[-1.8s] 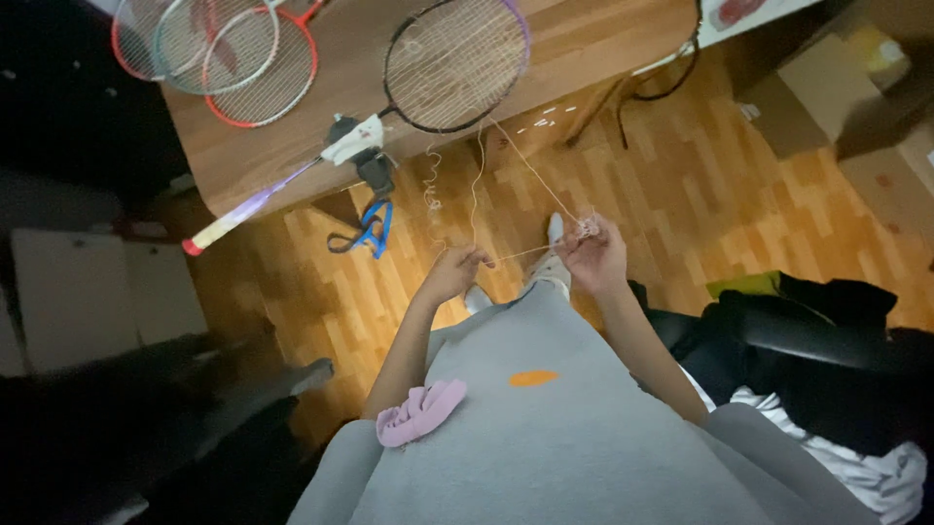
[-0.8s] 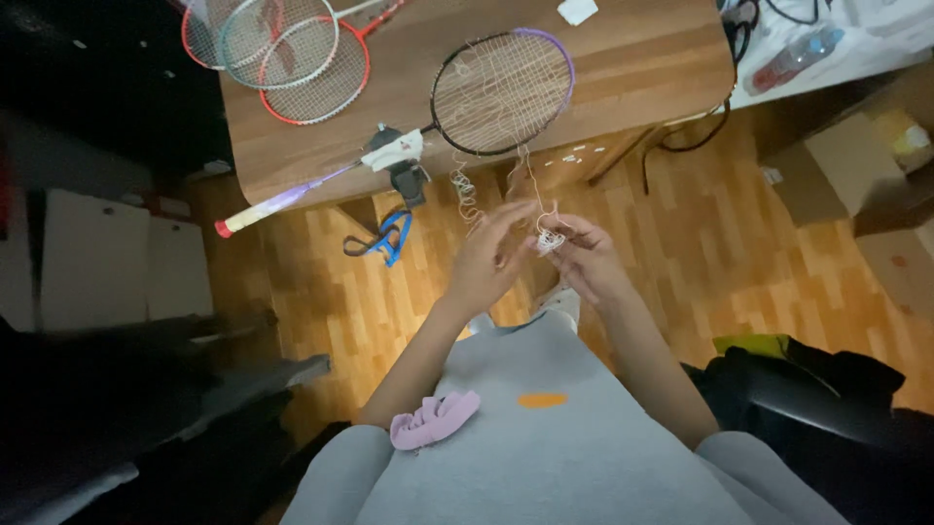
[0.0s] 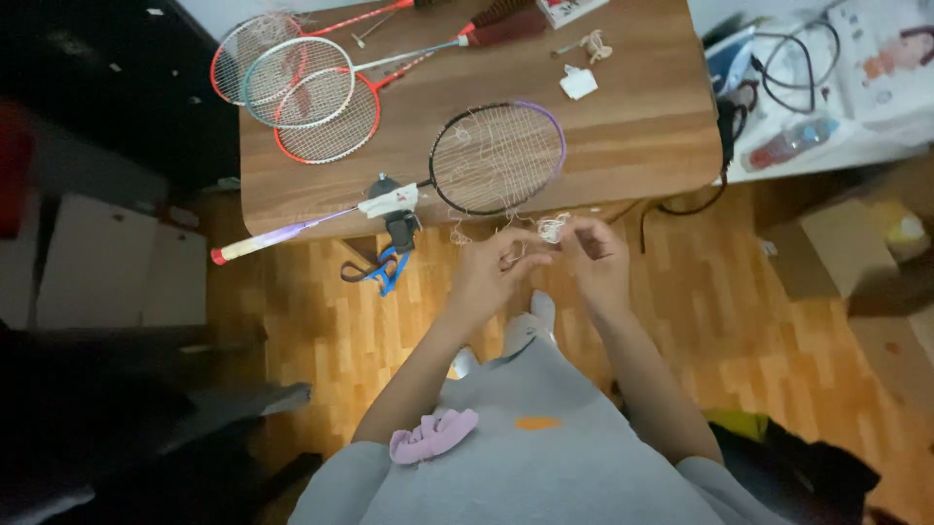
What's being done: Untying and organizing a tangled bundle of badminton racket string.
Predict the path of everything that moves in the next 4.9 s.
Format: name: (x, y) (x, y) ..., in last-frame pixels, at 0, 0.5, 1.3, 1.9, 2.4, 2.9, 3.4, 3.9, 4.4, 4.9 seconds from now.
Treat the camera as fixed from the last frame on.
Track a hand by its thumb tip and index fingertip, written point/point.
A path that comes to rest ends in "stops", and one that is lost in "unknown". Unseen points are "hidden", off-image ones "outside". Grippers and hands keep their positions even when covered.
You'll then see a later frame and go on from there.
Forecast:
tangled white racket string: (550, 229) (540, 202) (548, 198) (518, 195) (510, 200) (490, 194) (479, 205) (477, 208) (484, 203) (483, 194)
left hand: (546, 261)/(542, 243) (525, 202)/(528, 194) (523, 212)/(523, 205) (484, 202)/(498, 198) (472, 205)/(483, 202) (456, 207)/(464, 199) (442, 209)/(457, 206) (446, 207)/(462, 204) (458, 205)/(475, 202) (461, 200)/(475, 198)
right hand: (560, 231)/(558, 230) (555, 176)/(543, 186) (552, 160)/(542, 159) (613, 150)/(619, 175) (621, 172)/(576, 152) (644, 158)/(599, 141) (616, 177)/(581, 150) (572, 200)/(563, 194) (515, 214)/(535, 238) (508, 205)/(490, 152)

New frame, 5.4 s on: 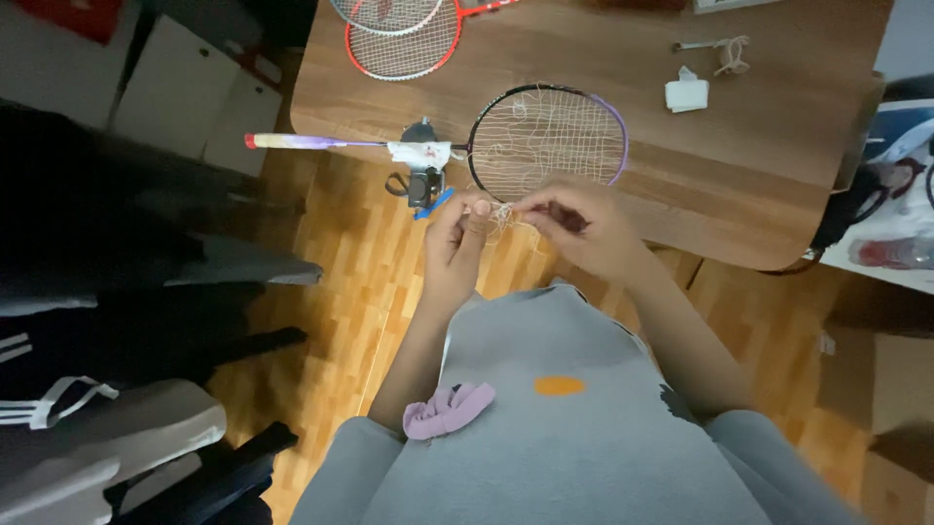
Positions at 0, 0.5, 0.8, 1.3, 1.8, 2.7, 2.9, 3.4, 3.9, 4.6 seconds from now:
tangled white racket string: (502, 216) (492, 211) (502, 211) (577, 188) (594, 180) (507, 203) (518, 177) (526, 190) (518, 199) (520, 206)
left hand: (485, 203)/(500, 207) (482, 199)/(499, 204) (468, 196)/(481, 198) (523, 180)/(535, 176) (579, 189)/(577, 183) (502, 204)/(511, 177) (489, 195)/(498, 167) (540, 214)/(520, 172) (508, 205)/(513, 201) (511, 209)/(519, 207)
right hand: (522, 222)/(519, 214) (512, 217)/(506, 203) (522, 206)/(520, 212) (608, 158)/(615, 178) (601, 193)/(614, 175) (517, 200)/(518, 185) (533, 192)/(539, 176) (534, 200)/(531, 202) (532, 207)/(529, 195) (532, 209)/(533, 206)

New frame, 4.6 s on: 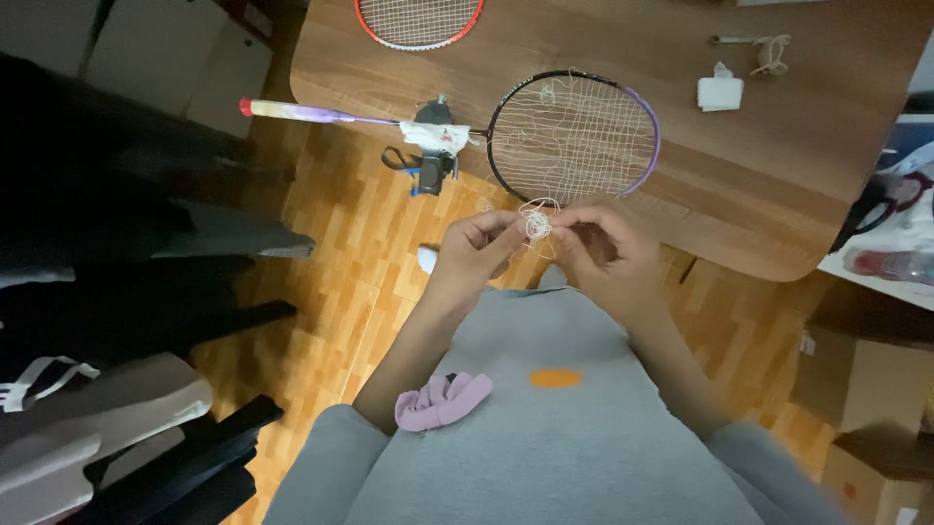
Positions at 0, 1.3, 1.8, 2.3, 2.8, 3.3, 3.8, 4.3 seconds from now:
tangled white racket string: (537, 225) (531, 241) (541, 243) (547, 238) (547, 234) (550, 235) (559, 237) (560, 230)
left hand: (525, 225)/(534, 222) (531, 249)/(526, 249) (535, 253)/(536, 247) (541, 248)/(540, 241) (548, 251)/(546, 238) (546, 248)/(553, 240) (553, 233)/(548, 256) (557, 240)/(566, 241)
right hand: (552, 231)/(552, 229) (555, 243)/(554, 241) (561, 240)/(561, 234) (562, 252)/(576, 254) (560, 242)/(561, 240) (570, 239)/(564, 239) (575, 239)/(577, 230) (578, 240)/(585, 233)

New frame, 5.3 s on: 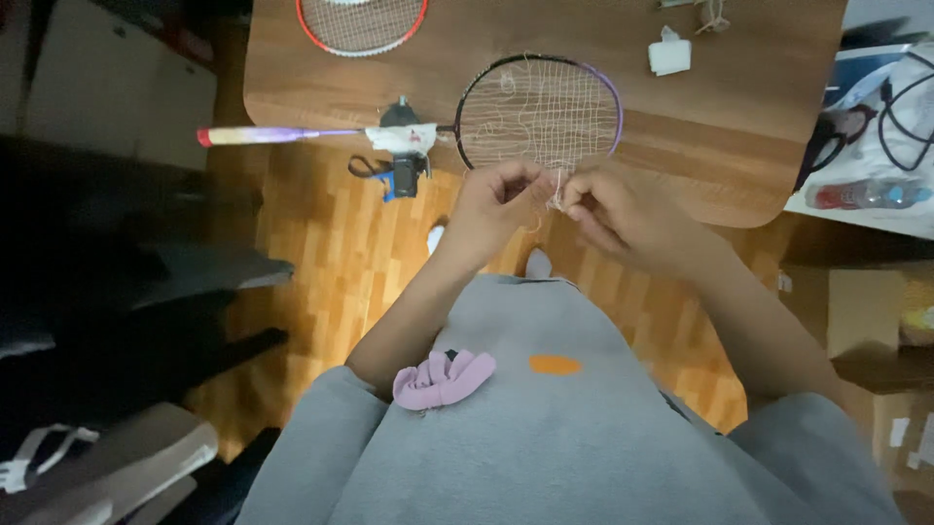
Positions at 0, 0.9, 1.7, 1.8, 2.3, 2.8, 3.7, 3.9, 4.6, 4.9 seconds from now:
tangled white racket string: (556, 194) (538, 175) (528, 176) (529, 180) (535, 184) (538, 178) (550, 189) (552, 189) (552, 202) (553, 173)
left hand: (554, 184)/(557, 187) (547, 184)/(548, 166) (535, 181)/(537, 173) (540, 180)/(544, 175) (551, 198)/(550, 187) (549, 191)/(553, 189) (561, 206)/(566, 198) (561, 208)/(565, 203) (550, 229)/(546, 213) (554, 201)/(553, 186)
right hand: (570, 212)/(573, 205) (576, 164)/(563, 169) (563, 182)/(561, 173) (566, 186)/(567, 178) (568, 200)/(570, 193) (557, 206)/(564, 194) (581, 196)/(582, 193) (585, 195)/(586, 192) (596, 198)/(598, 194) (555, 208)/(590, 179)

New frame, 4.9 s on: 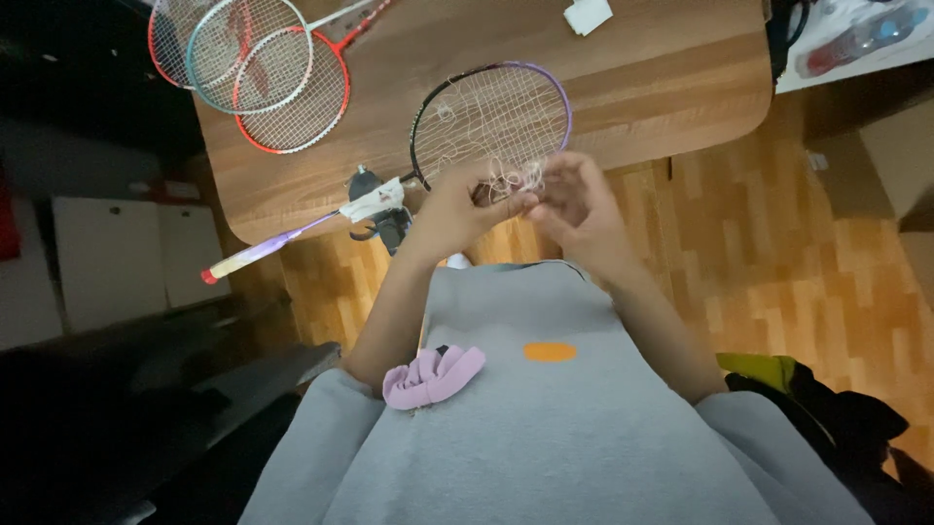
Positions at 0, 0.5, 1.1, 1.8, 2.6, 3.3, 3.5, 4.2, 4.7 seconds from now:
tangled white racket string: (512, 179) (608, 191) (527, 200) (520, 189) (479, 255) (517, 279) (534, 280) (561, 294) (574, 294)
left hand: (525, 205)/(519, 190) (241, 266)/(253, 224) (193, 275)/(197, 268) (271, 286)/(275, 284) (467, 275)/(456, 270) (430, 339)/(459, 333) (392, 366)/(394, 377) (556, 295)/(550, 275) (575, 306)/(569, 293)
right hand: (527, 212)/(549, 170) (648, 172)/(642, 159) (544, 195)/(539, 180) (533, 174)/(530, 169) (507, 253)/(514, 243) (540, 267)/(534, 256) (546, 281)/(543, 277) (565, 280)/(571, 259) (581, 303)/(587, 296)

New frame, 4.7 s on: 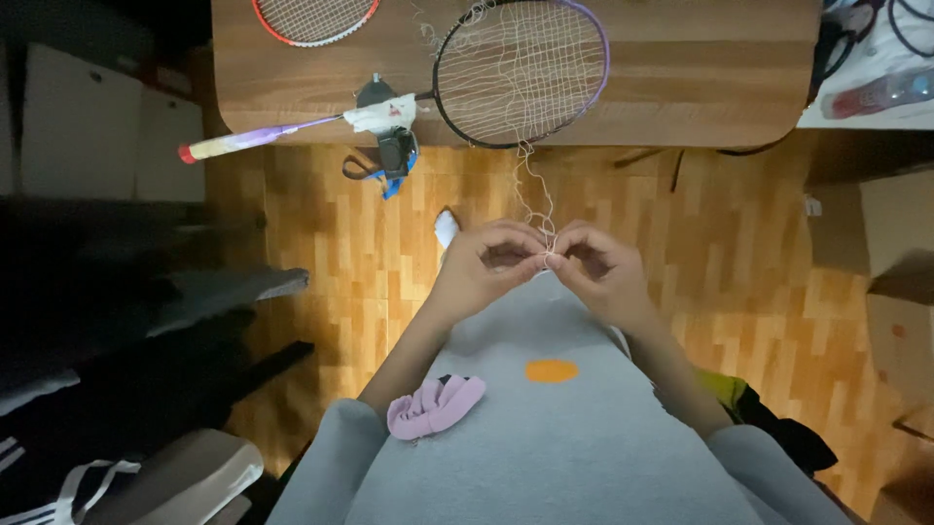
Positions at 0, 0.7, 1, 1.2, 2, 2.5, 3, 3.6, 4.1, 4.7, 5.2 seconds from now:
tangled white racket string: (546, 254) (558, 272) (551, 259) (560, 263) (569, 256) (566, 251) (560, 261) (552, 275) (528, 306) (504, 291) (498, 283)
left hand: (544, 264)/(542, 252) (556, 271)/(552, 234) (552, 266)/(543, 241) (544, 273)/(533, 255) (565, 271)/(564, 246) (562, 272)/(556, 254) (551, 277)/(557, 262) (551, 269)/(559, 265) (523, 309)/(530, 304) (505, 300)/(490, 297) (496, 284)/(485, 296)
right hand: (551, 264)/(558, 259) (563, 268)/(571, 263) (555, 268)/(563, 260) (561, 266)/(569, 267) (569, 266)/(568, 256) (565, 268)/(572, 259) (568, 270)/(571, 258) (540, 304)/(556, 291) (552, 274)/(546, 275) (544, 299)/(549, 296) (586, 281)/(581, 289)

